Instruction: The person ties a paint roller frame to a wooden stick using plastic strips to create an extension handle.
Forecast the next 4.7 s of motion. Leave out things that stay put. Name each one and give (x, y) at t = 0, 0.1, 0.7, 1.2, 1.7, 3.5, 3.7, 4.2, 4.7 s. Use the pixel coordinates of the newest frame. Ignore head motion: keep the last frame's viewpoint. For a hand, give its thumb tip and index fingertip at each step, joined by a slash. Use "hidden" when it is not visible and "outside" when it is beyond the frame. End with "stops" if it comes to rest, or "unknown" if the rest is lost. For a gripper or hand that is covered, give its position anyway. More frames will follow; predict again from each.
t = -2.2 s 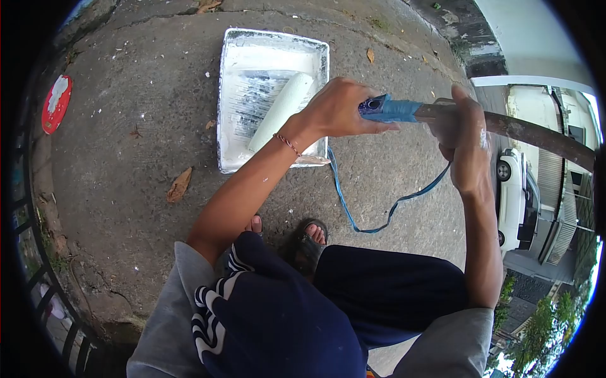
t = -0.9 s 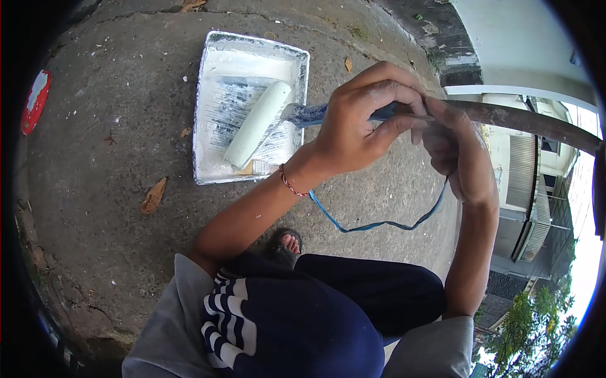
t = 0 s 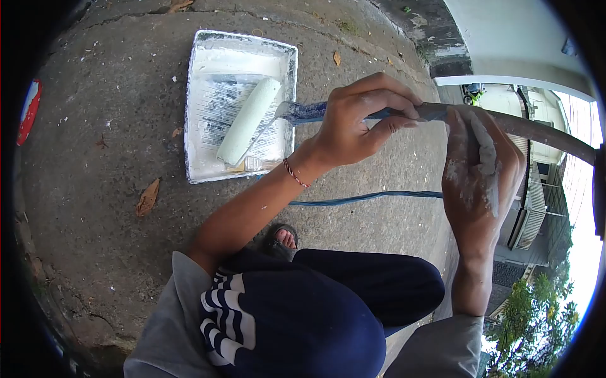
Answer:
paint roller with blue handle: (250, 120) (251, 122) (251, 120) (252, 118) (258, 120) (284, 123) (254, 128) (318, 121) (306, 130)
long wooden stick: (526, 128) (542, 149) (548, 151) (539, 123) (535, 127) (487, 116) (458, 33) outside (425, 3)
blue plastic strip: (383, 194) (384, 205) (419, 176) (408, 185) (382, 166) (462, 35) outside (327, 55) (355, 52)
left hand: (413, 124)/(411, 114) (414, 133)/(415, 125) (409, 133)/(410, 116) (400, 115)/(398, 96) (397, 117)/(402, 96) (398, 112)/(399, 86) (373, 82)/(365, 54) (351, 48)/(348, 23) (375, 28)/(386, 25)
right hand: (456, 125)/(460, 115) (460, 121)/(459, 109) (408, 85)/(415, 78) (376, 81)/(363, 57) (365, 75)/(371, 58) unknown

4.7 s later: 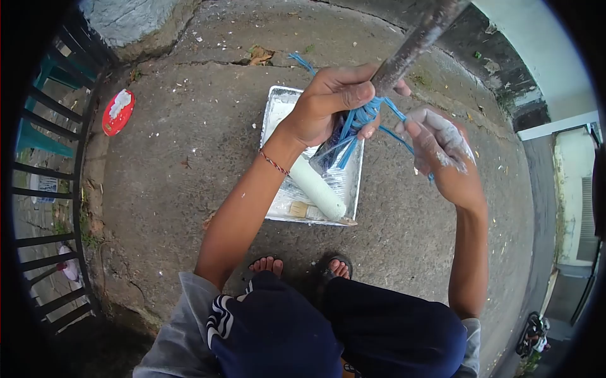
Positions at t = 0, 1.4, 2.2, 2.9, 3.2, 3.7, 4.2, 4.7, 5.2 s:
paint roller with blue handle: (315, 185) (311, 145) (333, 149) (301, 152) (291, 154) (329, 192) (365, 195) (332, 179) (363, 164)
long wooden stick: (419, 40) (455, 175) (471, 172) (466, 174) (484, 149) (479, 93) (223, 60) (146, 233) (355, 46)
blue plastic strip: (371, 111) (416, 202) (437, 207) (394, 187) (394, 170) (378, 150) (316, 170) (263, 189) (320, 126)
left hand: (368, 84)/(396, 76) (379, 189)/(415, 183) (403, 199)/(433, 182) (362, 193)/(389, 142) (379, 190)/(395, 151) (375, 170)/(378, 137) (336, 193)/(341, 162) (297, 212)/(302, 170) (363, 147)/(362, 120)
right hand: (411, 123)/(404, 136) (485, 177)/(493, 194) (498, 167)/(502, 184) (389, 157)/(401, 169) (393, 154)/(398, 158) (382, 138)/(371, 145) (337, 152)/(327, 163) (298, 157)/(313, 164) (332, 130)/(333, 146)

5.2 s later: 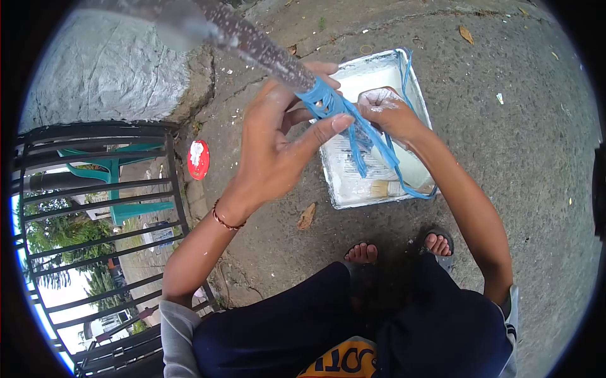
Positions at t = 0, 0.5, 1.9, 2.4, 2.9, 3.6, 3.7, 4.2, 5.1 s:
paint roller with blue handle: (358, 140) (385, 146) (357, 140) (358, 147) (377, 154) (382, 154) (384, 154) (382, 156) (379, 147)
long wooden stick: (244, 38) (379, 8) (365, 5) (372, 1) (368, 2) (365, 7) (363, 8) (363, 9) (352, 8)
blue plastic strip: (333, 106) (398, 72) (375, 71) (380, 74) (375, 70) (375, 71) (375, 72) (377, 74) (373, 77)
left hand: (343, 122)/(333, 89) (400, 67)/(387, 40) (381, 106)/(379, 70) (380, 107)/(384, 75) (375, 107)/(382, 69) (373, 115)/(373, 53) (375, 114)/(372, 54) (366, 126)/(366, 57) (363, 118)/(361, 59)
right hand: (345, 104)/(363, 117) (427, 118)/(438, 138) (361, 131)/(365, 153) (372, 130)/(380, 153) (378, 96)/(392, 91) (376, 104)/(394, 108) (382, 106)/(394, 109) (374, 112)/(397, 110) (389, 119)/(402, 127)

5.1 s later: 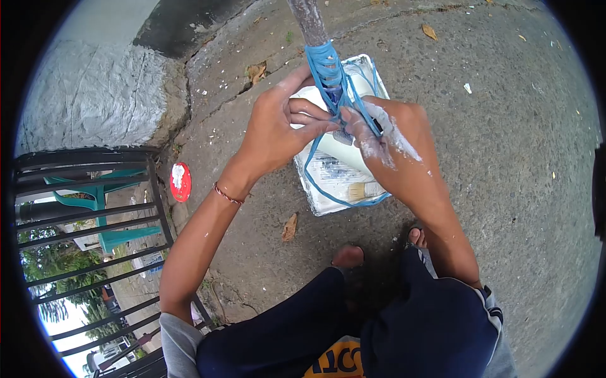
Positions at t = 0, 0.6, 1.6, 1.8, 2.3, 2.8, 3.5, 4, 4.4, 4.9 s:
paint roller with blue handle: (345, 148) (338, 138) (364, 153) (358, 151) (352, 150) (335, 98) (354, 152) (337, 161) (328, 171) (321, 179)
long wooden stick: (308, 21) (282, 25) (280, 22) (271, 21) (261, 21) (274, 21) (283, 31) (314, 27) (323, 10) outside
blue plastic strip: (331, 83) (326, 92) (324, 90) (323, 92) (322, 92) (320, 88) (320, 89) (327, 84) stops
left hand: (327, 123)/(320, 68) (316, 131)/(315, 84) (341, 137)/(318, 77) (326, 118)/(288, 55) (327, 117)/(327, 105) (344, 123)/(342, 109) (329, 117)/(323, 127) (314, 103)/(322, 117) (300, 101)/(320, 103) (304, 125)/(312, 118)
right hand: (348, 119)/(362, 125) (367, 147)/(365, 146) (342, 108)/(334, 110) (341, 107)/(331, 112) (353, 119)/(338, 120) (338, 141)/(328, 135) (350, 101)/(349, 91) (354, 67)/(374, 94) (340, 71)/(338, 96) (350, 71)/(351, 91)

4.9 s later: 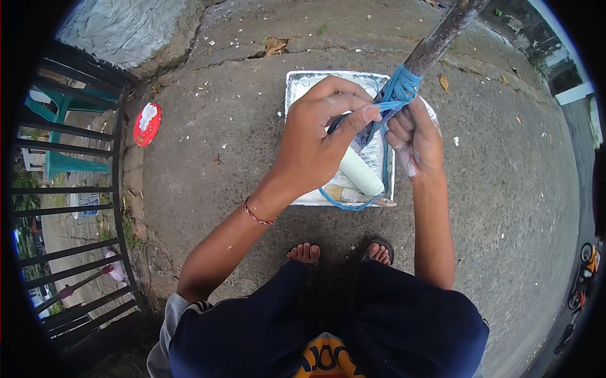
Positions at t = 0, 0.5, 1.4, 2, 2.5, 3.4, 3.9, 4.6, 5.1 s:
paint roller with blue handle: (357, 167) (355, 163) (346, 164) (358, 176) (353, 166) (341, 159) (347, 167) (335, 171) (331, 168)
long wooden stick: (445, 34) (441, 37) (450, 36) (462, 33) (445, 39) (452, 42) (481, 30) (488, 22) (478, 11)
blue plastic strip: (396, 94) (394, 96) (383, 110) (400, 102) (391, 105) (384, 112) (397, 105) (399, 102) (397, 95)
left hand: (370, 113)/(369, 111) (361, 103)/(360, 109) (335, 118)/(336, 111) (371, 145)/(373, 135) (365, 122)/(360, 111) (352, 98)/(351, 92) (382, 84)/(375, 89) (382, 80)/(383, 89) (380, 79)/(385, 86)
right hand: (412, 91)/(404, 106) (408, 95)/(405, 112) (400, 108)/(399, 126) (414, 98)/(409, 118) (408, 103)/(401, 121) (401, 115)/(404, 130) (408, 106)/(417, 134) (410, 81)/(400, 65) (401, 92)/(383, 80)

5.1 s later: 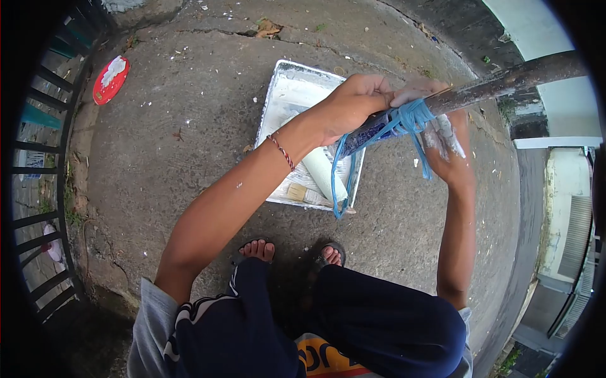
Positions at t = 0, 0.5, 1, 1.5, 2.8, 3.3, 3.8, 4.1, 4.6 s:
paint roller with blue handle: (322, 171) (326, 173) (328, 170) (335, 169) (340, 169) (341, 170) (344, 171) (350, 175) (374, 182)
long wooden stick: (504, 81) (502, 85) (494, 69) (481, 65) (458, 79) (451, 79) (435, 78) (426, 79) (409, 74)
blue plastic strip: (407, 120) (409, 121) (413, 110) (409, 111) (401, 128) (406, 109) (394, 116) stops
left hand: (395, 100)/(396, 108) (402, 99)/(406, 113) (407, 135)/(413, 114) (402, 134)/(406, 108) (406, 129)/(406, 108) (402, 130)/(404, 98) (389, 137)/(396, 100) (399, 155)/(400, 125) (401, 145)/(390, 128)
right hand: (413, 119)/(404, 104) (415, 118)/(413, 107) (458, 132)/(458, 159) (463, 172)/(465, 195) (386, 168)/(395, 149) (378, 142)/(387, 132) (374, 150)/(371, 143) (372, 153)/(366, 148) (422, 161)/(423, 153)

